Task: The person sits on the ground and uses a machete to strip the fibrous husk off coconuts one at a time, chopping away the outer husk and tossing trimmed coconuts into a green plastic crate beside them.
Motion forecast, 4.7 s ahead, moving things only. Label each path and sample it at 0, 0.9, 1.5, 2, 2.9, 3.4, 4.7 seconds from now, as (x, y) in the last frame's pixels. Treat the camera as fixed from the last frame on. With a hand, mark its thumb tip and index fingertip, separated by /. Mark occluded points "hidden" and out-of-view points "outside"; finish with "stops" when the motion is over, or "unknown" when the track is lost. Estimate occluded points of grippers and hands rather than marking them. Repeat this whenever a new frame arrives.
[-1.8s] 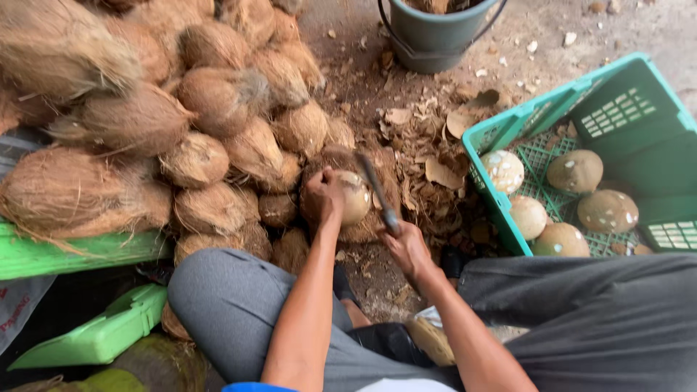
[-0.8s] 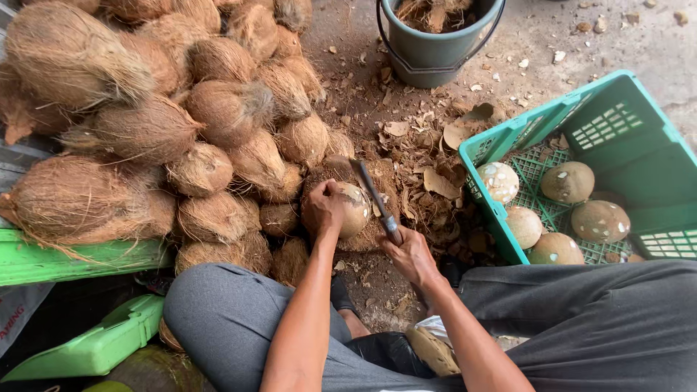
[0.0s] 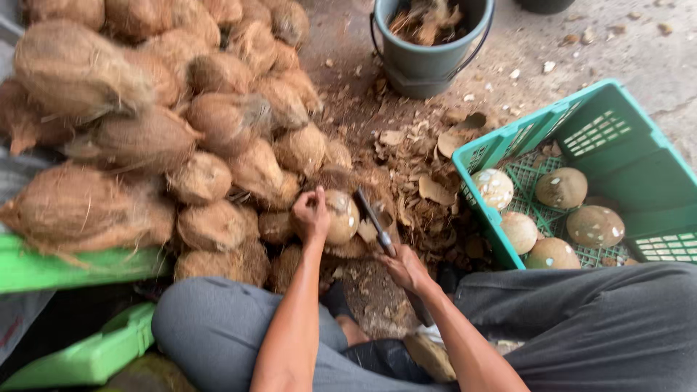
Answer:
machete with wooden handle: (384, 240) (388, 232) (388, 238) (390, 245) (406, 236) (458, 210) (394, 224)
smooth pale coconut: (335, 217) (343, 215) (343, 215) (327, 208) (331, 209) (341, 211) (350, 208)
left hand: (319, 186)/(317, 195) (339, 193)/(319, 193) (348, 189)/(315, 188) (310, 188)/(314, 197) (330, 208)/(310, 195) (351, 210)/(323, 185) (341, 181)/(343, 191)
right hand: (376, 253)/(392, 262) (382, 247)/(383, 254) (381, 251)/(380, 251) (385, 261)/(399, 269) (398, 253)/(416, 265) (439, 225)/(446, 236) (384, 238)/(392, 249)

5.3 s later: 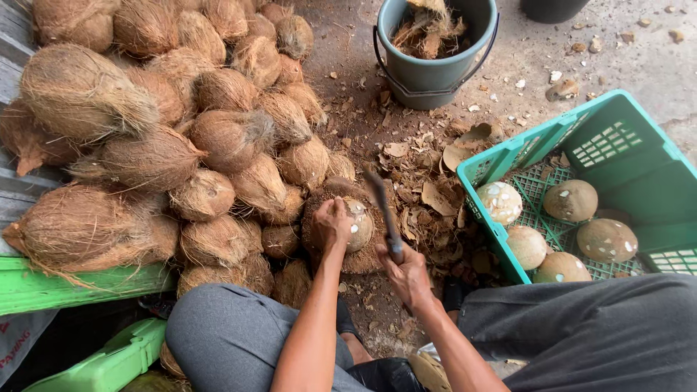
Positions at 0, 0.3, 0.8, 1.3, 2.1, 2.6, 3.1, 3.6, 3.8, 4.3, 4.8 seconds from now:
machete with wooden handle: (393, 242) (397, 236) (387, 244) (393, 251) (393, 242) (399, 236) (397, 242) (395, 261) (461, 225) (399, 242) (389, 249)
smooth pale coconut: (348, 224) (349, 224) (351, 228) (346, 228) (347, 232) (346, 231) (341, 230) (307, 219) (336, 234) (345, 228) (349, 228)
left hand: (335, 200)/(341, 213) (338, 199)/(342, 213) (337, 199)/(339, 209) (328, 206)/(333, 208) (328, 215)/(330, 210) (332, 215)/(321, 214) (351, 223)/(310, 208) (297, 211)/(283, 215) (334, 224)/(321, 213) (340, 205)/(338, 209) (340, 205)/(340, 213)
right hand: (381, 250)/(389, 265) (385, 250)/(391, 262) (381, 259)/(384, 266) (383, 263)/(393, 271) (387, 261)/(388, 262) (385, 252)/(389, 259) (386, 258)/(403, 271) (400, 282)/(409, 283) (441, 242)/(443, 244) (393, 261)/(400, 261) (388, 265)/(386, 269)

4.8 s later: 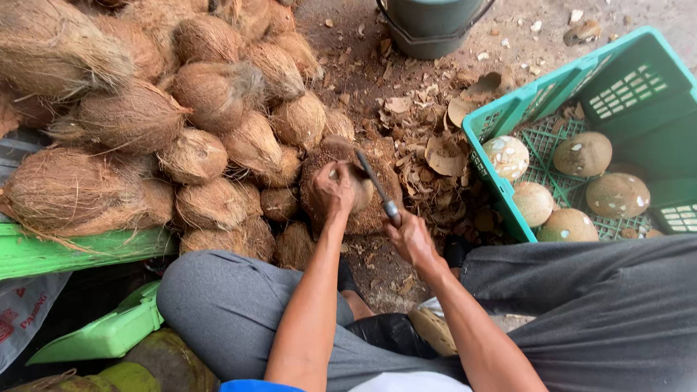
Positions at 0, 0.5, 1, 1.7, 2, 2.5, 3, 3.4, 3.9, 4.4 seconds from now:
machete with wooden handle: (390, 208) (400, 199) (400, 197) (397, 197) (392, 207) (384, 217) (440, 187) (394, 204) (392, 200) (395, 196)
left hand: (339, 164)/(339, 172) (342, 169)/(340, 171) (335, 168)/(332, 171) (339, 169)/(332, 172) (339, 169)/(333, 170) (346, 173)/(315, 173) (345, 168)/(337, 170) stops
right hand: (388, 224)/(386, 228) (389, 216)/(394, 225) (389, 213)/(390, 218) (384, 218)/(391, 228) (385, 219)/(384, 220) (376, 232)/(387, 240) (420, 199)/(425, 213) (381, 218)/(384, 224) stops

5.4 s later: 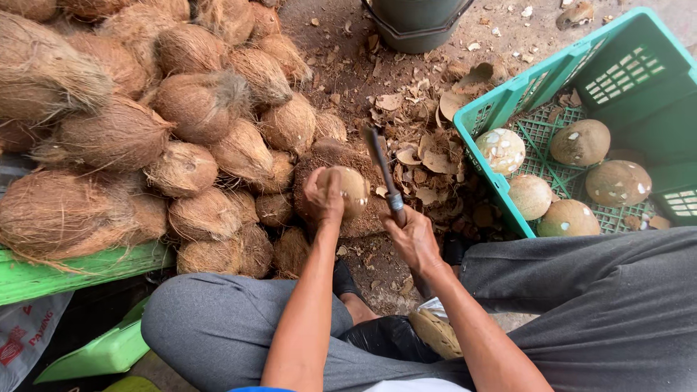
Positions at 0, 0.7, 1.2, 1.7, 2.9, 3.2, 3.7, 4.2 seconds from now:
machete with wooden handle: (394, 201) (393, 210) (379, 207) (378, 214) (372, 198) (364, 199) (355, 195) (403, 180)
smooth pale coconut: (343, 193) (346, 194) (330, 206) (332, 172) (554, 148) stops
small hairy brown coconut: (290, 252) (290, 252) (290, 252) (290, 252) (293, 238) (293, 236) (284, 237) (303, 195)
left hand: (338, 171)/(327, 172) (341, 166)/(330, 168) (326, 190)/(316, 178) (347, 163)/(309, 153) (302, 222)/(276, 215) (319, 251)/(277, 231) (301, 235)/(256, 227) (330, 204)/(279, 168)
right hand: (385, 218)/(389, 226) (389, 225)/(392, 223) (376, 226)/(386, 233) (374, 233)/(391, 240) (361, 213)/(372, 221) (349, 214)/(364, 223) (343, 215)/(354, 222) (391, 198)/(402, 195)

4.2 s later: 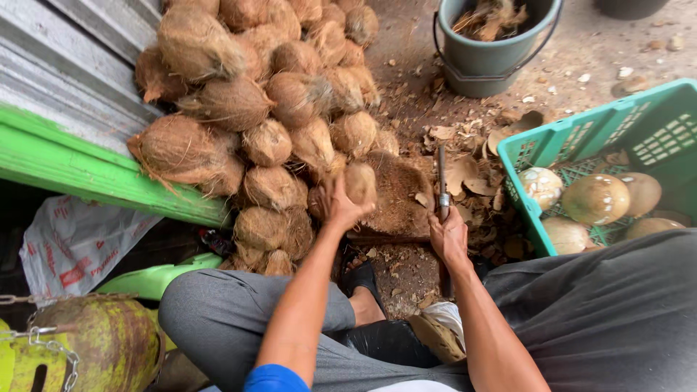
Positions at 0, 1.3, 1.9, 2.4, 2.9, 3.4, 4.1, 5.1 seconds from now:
machete with wooden handle: (443, 200) (449, 178) (417, 216) (455, 175) (461, 181) (417, 198) (421, 220) (459, 180)
small hairy brown coconut: (355, 187) (383, 185) (380, 186) (384, 186) (380, 186) (374, 192) (375, 188) (379, 190)
left hand: (374, 207)/(338, 168) (368, 168)/(374, 180) (368, 171)/(370, 180) (369, 165)/(371, 178) (372, 170)/(374, 181) (374, 171)/(370, 187) (376, 171)/(368, 183) (370, 170)/(369, 178)
right hand: (430, 214)/(440, 215) (430, 202)/(428, 214) (414, 221)/(416, 231) (428, 194)/(428, 213) (429, 194)/(435, 210) (410, 215)/(415, 216) (416, 239)/(421, 248) (431, 196)/(428, 207)

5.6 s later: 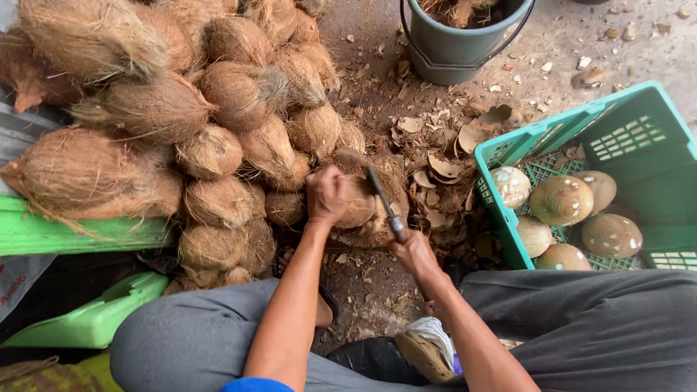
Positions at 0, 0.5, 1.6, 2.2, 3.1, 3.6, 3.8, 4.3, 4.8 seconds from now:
machete with wooden handle: (395, 223) (402, 214) (413, 213) (386, 223) (420, 210) stops
small hairy brown coconut: (351, 201) (351, 200) (349, 201) (335, 207) (341, 199) (328, 192) (335, 191) (343, 190) (349, 190)
left hand: (342, 172)/(340, 183) (341, 173)/(339, 185) (333, 183)/(330, 190) (313, 187)/(318, 188) (359, 221)/(339, 178) (339, 203)/(321, 167) (348, 195)/(346, 171) (366, 187)/(365, 174) (351, 166)/(348, 164)
right hand: (391, 228)/(395, 232) (393, 232)/(408, 247) (390, 225)/(396, 238) (376, 232)/(383, 244) (370, 229)/(371, 177) (351, 198)/(360, 203) (357, 201)/(366, 209) (362, 224)/(370, 231) (376, 255)/(381, 260)

